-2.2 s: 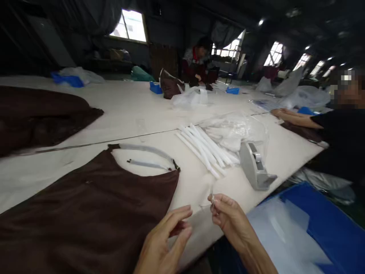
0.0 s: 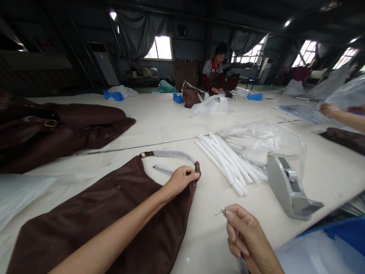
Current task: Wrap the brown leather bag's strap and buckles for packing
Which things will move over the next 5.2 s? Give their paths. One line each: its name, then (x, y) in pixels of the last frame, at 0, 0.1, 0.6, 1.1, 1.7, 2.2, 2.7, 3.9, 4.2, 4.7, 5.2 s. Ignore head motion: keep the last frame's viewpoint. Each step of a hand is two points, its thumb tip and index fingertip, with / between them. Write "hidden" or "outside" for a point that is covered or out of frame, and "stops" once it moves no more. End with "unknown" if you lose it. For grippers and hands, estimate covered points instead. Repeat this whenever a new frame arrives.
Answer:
brown leather shoulder bag: (111, 217) (106, 218) (97, 229) (99, 225) (102, 225) (104, 224) (104, 222) (103, 227) (100, 222) (96, 215) (91, 219)
barcode hang tag with string: (233, 225) (228, 219) (195, 208) (192, 216) (195, 245) (198, 236) (192, 219) (195, 243) (207, 229) (218, 209) (219, 210)
left hand: (198, 175)/(194, 182) (193, 177)/(191, 185) (175, 198)/(174, 189) (174, 197)/(172, 192) (180, 204)/(177, 202) (175, 197)/(175, 200) (173, 199)/(173, 203) (177, 193)/(172, 200) (183, 197)/(183, 179) (205, 212)/(228, 178) (206, 210)/(227, 178)
right hand: (228, 211)/(225, 219) (226, 206)/(223, 214) (192, 201)/(192, 204) (183, 203)/(183, 207) (182, 204)/(183, 210) (185, 206)/(184, 210) (188, 207)/(185, 209) (194, 233)/(194, 217) (207, 233)/(209, 233) (215, 209)/(211, 218) (215, 220)/(208, 209)

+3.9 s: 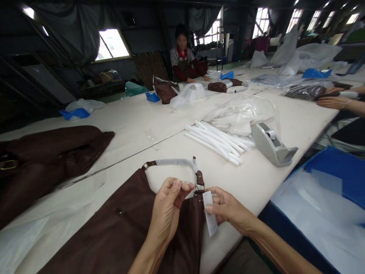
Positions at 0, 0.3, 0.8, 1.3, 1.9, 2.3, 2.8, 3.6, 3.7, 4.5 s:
brown leather shoulder bag: (121, 236) (116, 234) (110, 228) (107, 235) (110, 238) (107, 242) (101, 262) (164, 230) (164, 230) (170, 209)
barcode hang tag with string: (210, 213) (216, 199) (220, 180) (221, 180) (213, 184) (198, 174) hidden hidden hidden hidden
left hand: (181, 180)/(179, 188) (187, 182)/(182, 168) (210, 187)/(221, 152) (211, 186)/(221, 153) (202, 186)/(209, 172) (198, 171)/(196, 180) (255, 214)/(263, 191) (107, 223)/(113, 219) (116, 208)/(121, 204) (154, 149)/(155, 148)
right hand: (206, 206)/(203, 196) (217, 203)/(219, 203) (217, 181)/(216, 190) (220, 190)/(212, 183) (222, 179)/(221, 180) (220, 183)/(216, 181) (203, 215)/(206, 217) (206, 151)/(203, 152) (202, 149)/(200, 152) (191, 143)/(191, 150)

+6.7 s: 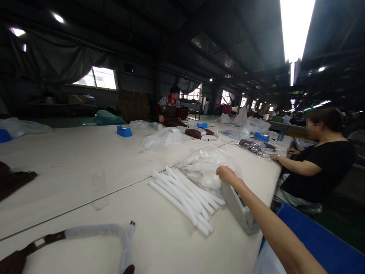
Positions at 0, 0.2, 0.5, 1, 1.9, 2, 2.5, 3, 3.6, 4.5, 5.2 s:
small white foam sheet: hidden hidden hidden (228, 172) outside outside outside outside outside outside outside
right hand: (213, 174)/(216, 175) (212, 183)/(213, 178) (210, 183)/(212, 179) (221, 181)/(222, 189) outside outside outside outside outside outside outside

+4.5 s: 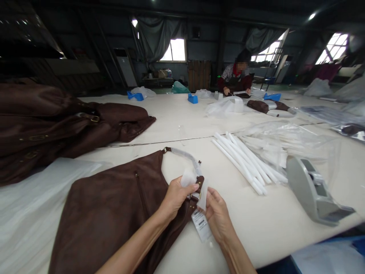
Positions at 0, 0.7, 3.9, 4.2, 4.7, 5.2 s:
brown leather shoulder bag: (111, 217) (118, 205) hidden (140, 193) (136, 199) (137, 194)
small white foam sheet: (195, 187) (188, 187) hidden (215, 198) stops
piece of clear tape: hidden hidden (342, 216) (309, 225) (216, 198) (216, 201)
left hand: (200, 185)/(195, 184) (191, 184)/(192, 180) unknown
right hand: (207, 191)/(204, 188) (197, 188)/(194, 191) (353, 214)/(353, 222) (311, 224)/(317, 241) (217, 198)/(224, 206) (219, 200)/(223, 207)

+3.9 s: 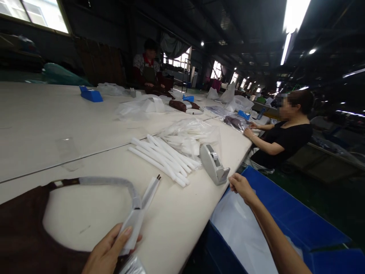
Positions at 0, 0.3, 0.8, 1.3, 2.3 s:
small white foam sheet: hidden (135, 229) (135, 231) (134, 234) (129, 240)
piece of clear tape: (229, 177) (215, 197) (132, 232) (133, 235) hidden
right hand: (232, 173)/(233, 178) (216, 195)/(220, 205) (131, 232)/(145, 233) (134, 233)/(145, 235) (120, 234)/(125, 233)

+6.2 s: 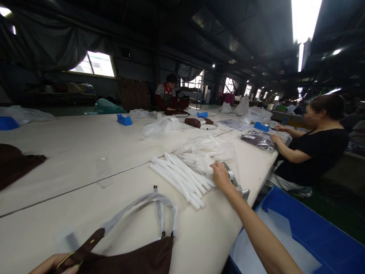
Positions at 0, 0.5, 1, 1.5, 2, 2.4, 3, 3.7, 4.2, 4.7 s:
small white foam sheet: hidden hidden (214, 159) (125, 259) outside (106, 269) (82, 273) (82, 271) (77, 273) outside
right hand: (216, 172)/(209, 167) (213, 166)/(212, 168) (221, 155)/(220, 157) (129, 226)/(135, 225) (94, 257)/(102, 263) (109, 261)/(112, 256) (72, 269)/(76, 258) (73, 270)/(86, 244) outside/(97, 252) outside/(88, 259)

